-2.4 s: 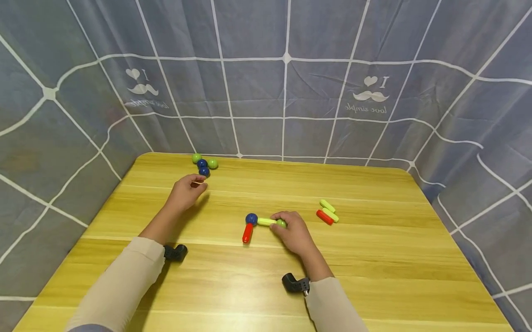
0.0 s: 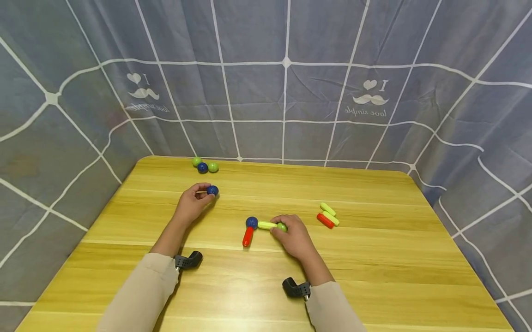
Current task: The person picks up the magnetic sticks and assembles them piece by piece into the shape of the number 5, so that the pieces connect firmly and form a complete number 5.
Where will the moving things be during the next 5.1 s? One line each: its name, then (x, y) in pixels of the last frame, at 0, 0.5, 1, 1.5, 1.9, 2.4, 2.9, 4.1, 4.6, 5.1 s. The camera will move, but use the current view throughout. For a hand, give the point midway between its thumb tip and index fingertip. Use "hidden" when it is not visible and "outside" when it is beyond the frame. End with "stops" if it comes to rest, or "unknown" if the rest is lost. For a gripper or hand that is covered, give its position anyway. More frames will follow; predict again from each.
blue magnetic ball: (213, 191) (219, 203) (225, 215) (230, 227) (233, 240) (235, 247) (237, 248) (244, 254) (248, 254) (249, 253)
left hand: (209, 191) (216, 204) (221, 217) (228, 229) (230, 242) (233, 250) (236, 252) (241, 256) (246, 257) (248, 256)

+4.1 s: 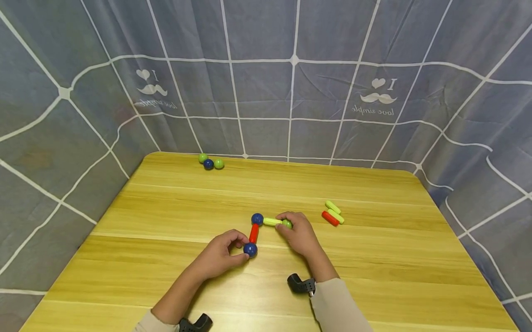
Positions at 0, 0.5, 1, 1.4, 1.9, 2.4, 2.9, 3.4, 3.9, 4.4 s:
right hand: (273, 223) (274, 222) (276, 220) (277, 217) (280, 215) (306, 212) (317, 214) (324, 213) (321, 218) (317, 222)

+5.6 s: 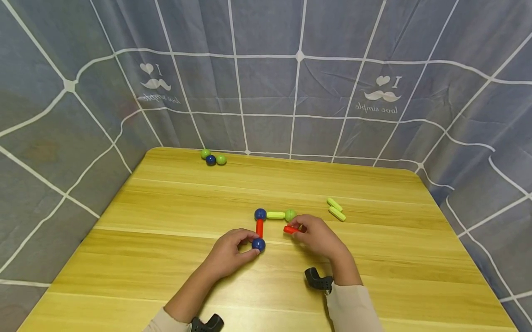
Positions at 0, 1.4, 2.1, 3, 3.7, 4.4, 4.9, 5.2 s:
red magnetic stick: (293, 231) (277, 244) stops
right hand: (287, 232) (272, 245) (271, 246) (271, 246) (272, 242) (277, 234) (290, 214) (289, 216)

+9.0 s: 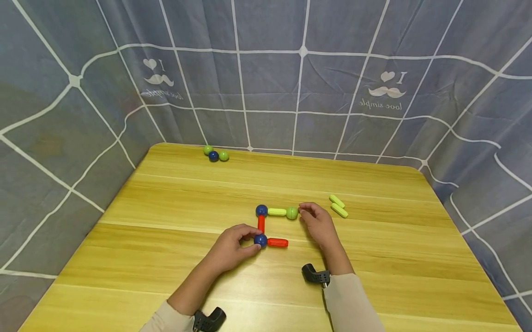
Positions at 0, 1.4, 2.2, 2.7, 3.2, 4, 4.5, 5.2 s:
right hand: (297, 209) (297, 208) (288, 190) (272, 176) (253, 172) (229, 157) (219, 155) (226, 164)

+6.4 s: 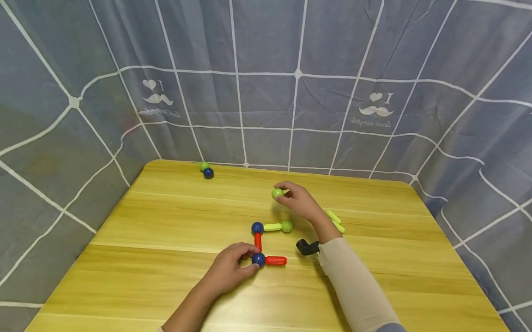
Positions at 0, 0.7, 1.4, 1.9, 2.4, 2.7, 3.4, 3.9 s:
green magnetic ball: (278, 194) (295, 216) (300, 222) (297, 223) (301, 219) (299, 218) (302, 223) (298, 246)
left hand: (257, 262) (258, 260) (259, 259) (257, 258) (262, 253) stops
right hand: (271, 193) (289, 215) (294, 220) (292, 221) (297, 217) (296, 216) (297, 221) (291, 245)

